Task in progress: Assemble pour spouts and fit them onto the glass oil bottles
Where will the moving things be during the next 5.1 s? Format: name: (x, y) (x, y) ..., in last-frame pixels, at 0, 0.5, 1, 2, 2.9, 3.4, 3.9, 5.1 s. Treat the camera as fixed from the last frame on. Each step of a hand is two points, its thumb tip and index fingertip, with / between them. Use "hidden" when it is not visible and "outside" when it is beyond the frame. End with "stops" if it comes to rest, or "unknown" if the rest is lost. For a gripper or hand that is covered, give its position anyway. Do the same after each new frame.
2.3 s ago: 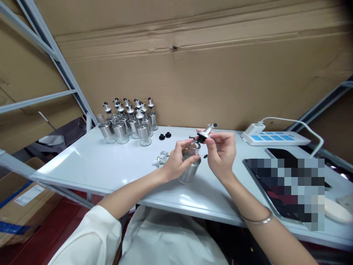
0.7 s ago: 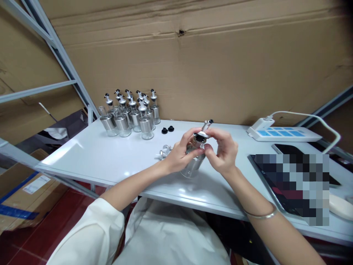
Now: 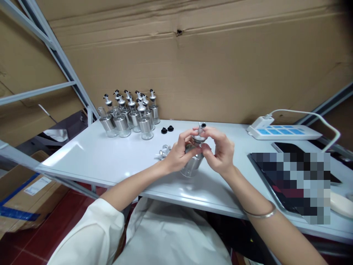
glass oil bottle with steel sleeve: (192, 162) (193, 162) (193, 164) (131, 131) (132, 128) stops
silver pour spout with black stopper and lever: (200, 135) (200, 137) (200, 139) (124, 105) (126, 108) stops
silver pour spout body: (166, 149) (166, 149) (166, 149) (166, 149) (166, 149) (167, 149) (179, 153) (182, 157)
left hand: (201, 150)/(196, 135) (200, 150)/(195, 137) (201, 152)/(196, 138) (131, 110)/(119, 108) (139, 114)/(134, 110) (166, 152)/(169, 147) (178, 156)/(178, 153) (184, 155)/(183, 159)
right hand: (202, 146)/(200, 138) (202, 147)/(202, 142) (202, 149)/(202, 146) (205, 142)/(207, 135) (200, 140)/(197, 139) (187, 156)/(183, 154) (184, 153)/(182, 153) (186, 151)/(185, 153)

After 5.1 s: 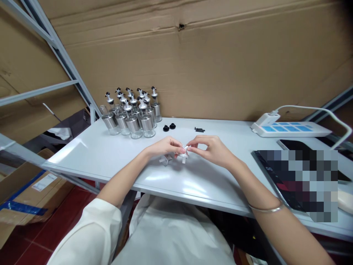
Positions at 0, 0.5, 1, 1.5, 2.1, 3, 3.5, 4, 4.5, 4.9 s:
silver pour spout body: (184, 154) (187, 156) (187, 156) (186, 154) (186, 157) (187, 158) (186, 156) (185, 158) (187, 149) (195, 147)
small black spout cap: hidden (211, 147) (211, 147) (196, 143) (191, 149) (192, 150) (193, 149) (191, 150) (191, 144) hidden
left hand: (186, 153)/(185, 156) (187, 156)/(187, 159) (188, 156)/(187, 159) (188, 154)/(187, 157) (188, 155)/(187, 158) (189, 156)/(188, 159) (190, 153)/(190, 158) (190, 155)/(189, 159) (187, 143)/(187, 142) (170, 134)/(169, 122)
right hand: (188, 148)/(187, 150) (215, 141)/(211, 143) (215, 148)/(210, 149) (197, 145)/(196, 144) (191, 151)/(192, 150) (191, 148)/(193, 153) (193, 149)/(192, 150) (192, 150)/(192, 151) (190, 145)/(191, 148) (194, 138)/(199, 142)

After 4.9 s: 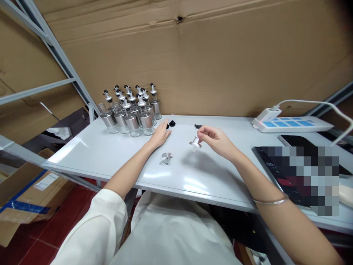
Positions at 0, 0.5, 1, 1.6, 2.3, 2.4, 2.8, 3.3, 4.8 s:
black round stopper: (167, 126) (166, 128) (186, 136) (187, 136) (190, 140) stops
left hand: (170, 131)/(169, 119) (163, 132)/(170, 121) (181, 141)/(188, 125) (186, 140)/(185, 134) (189, 143)/(190, 140) (189, 143)/(189, 140) (190, 144)/(191, 141) (189, 142)/(193, 140) (192, 142)/(189, 134)
right hand: (195, 134)/(199, 138) (195, 131)/(196, 138) (193, 135)/(196, 136) (195, 137)/(199, 137) (195, 139)/(200, 140) (196, 139)/(200, 140) (195, 140)/(201, 141) (194, 137)/(196, 138) (193, 139)/(189, 138)

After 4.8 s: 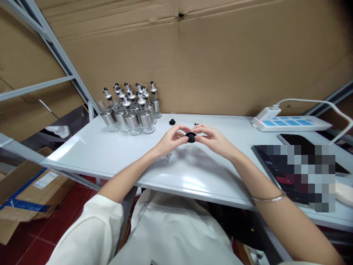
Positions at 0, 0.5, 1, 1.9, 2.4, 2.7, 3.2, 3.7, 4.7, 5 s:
silver pour spout body: (192, 135) hidden hidden (189, 147) (189, 149) (189, 147) (190, 147) (190, 142) (190, 133) (191, 137)
black round stopper: (191, 137) (190, 137) (189, 138) (189, 143) (189, 144) (189, 142) (189, 142) (189, 138) (187, 138) (188, 142)
left hand: (191, 140)/(189, 132) (191, 139)/(187, 131) (191, 141)/(187, 133) (189, 150)/(194, 137) (186, 150)/(192, 139) (186, 148)/(194, 137) (190, 148)/(195, 136) (188, 141)/(192, 132) (191, 146)/(185, 136) (190, 147)/(190, 139)
right hand: (193, 137)/(189, 136) (192, 140)/(186, 137) (191, 141)/(184, 135) (193, 149)/(184, 144) (192, 150)/(184, 145) (188, 146)/(188, 142) (190, 149)/(190, 142) (190, 143)/(189, 138) (195, 132)/(199, 128) (194, 131)/(194, 132)

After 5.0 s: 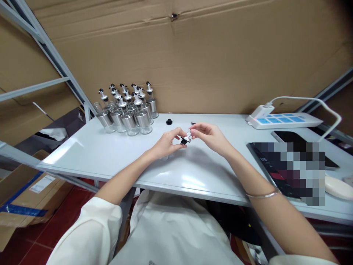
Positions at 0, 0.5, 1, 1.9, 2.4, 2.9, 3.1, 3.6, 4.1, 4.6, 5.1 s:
small black spout cap: (191, 127) (191, 128) (191, 129) (187, 133) (188, 133) (188, 134) (189, 134) (189, 131) (190, 133) (192, 132) (193, 133)
black round stopper: (184, 141) (186, 140) (187, 142) (189, 146) stops
black spout lever: (196, 125) (196, 125) (196, 125) (196, 125) (197, 125) (195, 139) (195, 140) (194, 140) (196, 138) stops
left hand: (187, 147)/(186, 139) (185, 136)/(187, 134) (189, 141)/(184, 137) (190, 152)/(189, 132) (189, 153)/(190, 134) (190, 153)/(190, 134) (188, 151)/(191, 133) (187, 148)/(194, 141) (186, 148)/(192, 143) stops
right hand: (190, 130)/(191, 132) (195, 131)/(195, 131) (189, 132)/(191, 137) (207, 115)/(203, 120) (200, 127)/(195, 127) (194, 140)/(194, 143) (194, 144)/(196, 145) (196, 134)/(192, 134) (194, 138)/(193, 139) (196, 130)/(196, 129) (193, 132)/(192, 132)

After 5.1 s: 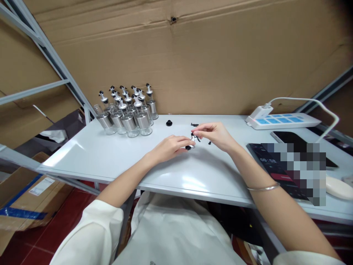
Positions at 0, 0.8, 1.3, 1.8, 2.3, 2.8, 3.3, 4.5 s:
silver pour spout body: (192, 141) (192, 141) (192, 137) (193, 139) (192, 138) (192, 137) (191, 136) (186, 132)
small black spout cap: (192, 134) (192, 133) (193, 130) (193, 130) (192, 129) (192, 129) (191, 127) (187, 124)
black round stopper: (189, 147) (190, 147) (191, 145) (190, 145) (189, 144) (189, 144) (189, 142) (185, 138)
black spout lever: (197, 137) (196, 135) (194, 132) (196, 132) (195, 130) (195, 130) (195, 127) (190, 125)
left hand: (187, 150)/(194, 146) (191, 153)/(195, 129) (191, 152)/(192, 127) (190, 150)/(193, 127) (190, 149)/(193, 126) (189, 148)/(193, 126) (189, 146)/(192, 123) (185, 142)/(186, 123)
right hand: (193, 134)/(192, 133) (193, 132)/(195, 132) (195, 131)/(192, 129) (196, 129)/(194, 131) (197, 131)/(194, 130) (197, 129)/(192, 130) (194, 126)/(189, 137) (188, 132)/(187, 131)

